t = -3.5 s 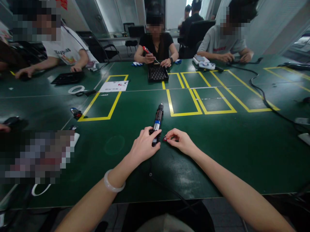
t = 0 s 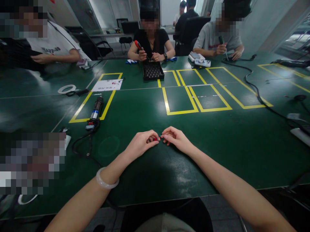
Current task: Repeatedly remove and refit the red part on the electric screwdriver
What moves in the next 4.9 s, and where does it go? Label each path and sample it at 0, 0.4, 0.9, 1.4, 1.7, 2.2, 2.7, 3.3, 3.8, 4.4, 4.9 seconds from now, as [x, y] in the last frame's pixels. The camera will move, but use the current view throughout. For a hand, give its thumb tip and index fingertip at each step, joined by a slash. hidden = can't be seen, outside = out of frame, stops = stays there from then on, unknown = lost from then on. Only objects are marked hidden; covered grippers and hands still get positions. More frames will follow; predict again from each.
black electric screwdriver with blue label: [96, 111] [96, 111] [96, 111] [100, 112] [124, 115] [152, 122] [152, 122] [153, 122] [148, 121] [145, 121] [110, 114]
small red part: [157, 139] [159, 143] [161, 139] [162, 138] [161, 137] [161, 137] [159, 139] [159, 137] [149, 136] [147, 135] [109, 127]
left hand: [159, 142]/[159, 140] [161, 147]/[158, 144] [110, 123]/[98, 113] [110, 124]/[99, 119] [133, 130]/[126, 119] [159, 144]/[155, 129] [159, 144]/[156, 129] [160, 139]/[156, 125] [150, 137]/[148, 123] [148, 137]/[147, 123] [112, 128]/[108, 117]
right hand: [163, 136]/[163, 135] [160, 145]/[162, 143] [163, 140]/[165, 139] [163, 139]/[165, 138] [164, 139]/[166, 138] [164, 140]/[165, 139] [162, 140]/[161, 141] [163, 139]/[159, 139] [165, 138]/[161, 137] stops

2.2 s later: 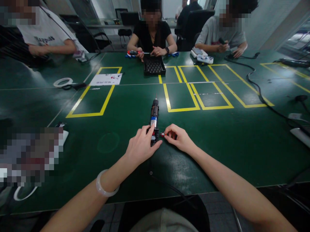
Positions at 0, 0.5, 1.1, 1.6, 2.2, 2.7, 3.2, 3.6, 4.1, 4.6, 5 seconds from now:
black electric screwdriver with blue label: [154, 119] [155, 119] [155, 119] [150, 117] [147, 117] [109, 109] [91, 107] stops
small red part: [162, 135] [160, 136] [159, 134] [150, 133] [147, 132] [108, 123] [91, 121] [101, 114] [159, 133] [160, 139] [162, 136]
left hand: [160, 141]/[156, 126] [159, 141]/[156, 126] [161, 136]/[157, 122] [150, 134]/[149, 120] [149, 134]/[148, 120] [111, 123]/[106, 112] [95, 121]/[87, 116] [105, 115]/[102, 114] [159, 136]/[158, 133] [155, 138]/[155, 134] [101, 122]/[90, 111]
right hand: [165, 137]/[166, 136] [163, 137]/[162, 138] [164, 136]/[160, 136] [166, 135]/[161, 134] [167, 135]/[162, 135] [167, 135]/[163, 136] [166, 136]/[162, 137] [166, 136]/[162, 137] [164, 134]/[163, 135] [161, 142]/[163, 138] [164, 138]/[162, 134]

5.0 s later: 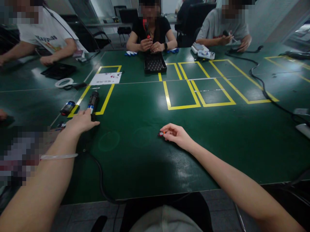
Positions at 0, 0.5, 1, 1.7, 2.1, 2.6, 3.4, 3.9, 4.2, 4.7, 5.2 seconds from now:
black electric screwdriver with blue label: [92, 106] [98, 107] [140, 113] [154, 117] [154, 117] [151, 115] [96, 105] stops
small red part: [161, 134] [161, 132] [162, 133] [162, 133] [162, 133] [154, 133] [97, 117] [110, 116] [155, 128] [161, 135] [161, 135]
left hand: [102, 120]/[91, 110] [104, 124]/[102, 112] [148, 134]/[146, 120] [161, 142]/[160, 127] [164, 136]/[161, 126] [155, 134]/[155, 125] [103, 117]/[98, 109] [111, 112]/[110, 112] [155, 130]/[155, 125] [162, 138]/[164, 136] [104, 119]/[93, 109]

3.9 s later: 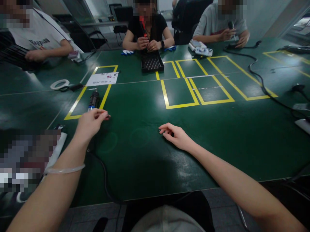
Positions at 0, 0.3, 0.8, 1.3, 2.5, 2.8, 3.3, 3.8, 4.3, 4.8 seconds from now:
black electric screwdriver with blue label: [93, 106] [93, 106] [93, 106] [93, 106] [154, 118] [155, 118] [154, 117] [127, 112] [96, 106] [96, 106]
small red part: [108, 117] [153, 129] [160, 135] [160, 135] [161, 132] [159, 134] [159, 133] [128, 128] [98, 118] [98, 119]
left hand: [108, 113]/[107, 113] [153, 131]/[153, 125] [160, 138]/[162, 136] [102, 120]/[90, 110] [156, 140]/[156, 121] [158, 140]/[157, 122] [159, 134]/[158, 120] [131, 129]/[127, 115] [102, 118]/[96, 109] [102, 119]/[94, 118]
right hand: [165, 135]/[159, 130] [164, 133]/[161, 131] [161, 138]/[162, 135] [162, 137]/[161, 133] [164, 136]/[163, 135] [162, 137]/[160, 137] stops

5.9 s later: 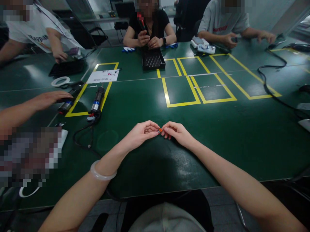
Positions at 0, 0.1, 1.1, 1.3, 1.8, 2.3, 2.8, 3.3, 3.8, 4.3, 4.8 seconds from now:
black electric screwdriver with blue label: [97, 102] [97, 102] [111, 106] [114, 107] [147, 115] [152, 117] [153, 115] [121, 109] [92, 103] stops
small red part: [160, 130] [160, 131] [159, 131] [159, 131] [160, 132] [159, 132] [158, 132] [124, 124] [93, 116] [97, 110] [156, 131]

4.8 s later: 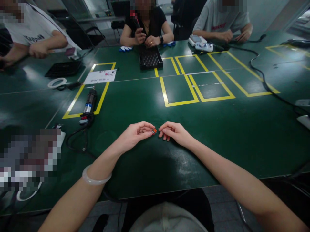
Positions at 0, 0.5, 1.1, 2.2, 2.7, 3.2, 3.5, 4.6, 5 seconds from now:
black electric screwdriver with blue label: [89, 105] [89, 105] [89, 105] [87, 105] [115, 107] [148, 116] [149, 116] [129, 108] [99, 103]
small red part: [155, 131] [156, 134] [156, 135] [156, 135] [156, 135] [159, 132] [158, 132] [134, 124] [102, 115]
left hand: [154, 134]/[155, 129] [155, 136]/[156, 132] [155, 138]/[156, 136] [94, 121]/[84, 117] [125, 124]/[116, 116] [155, 139]/[150, 122] [156, 139]/[151, 122] [136, 124]/[132, 111] [105, 115]/[98, 107]
right hand: [161, 131]/[160, 132] [160, 134]/[159, 133] [158, 138]/[159, 136] [159, 138]/[158, 134] [159, 138]/[158, 134] [162, 135]/[160, 132] [160, 135]/[158, 135] [164, 129]/[161, 129] [164, 128]/[161, 128]

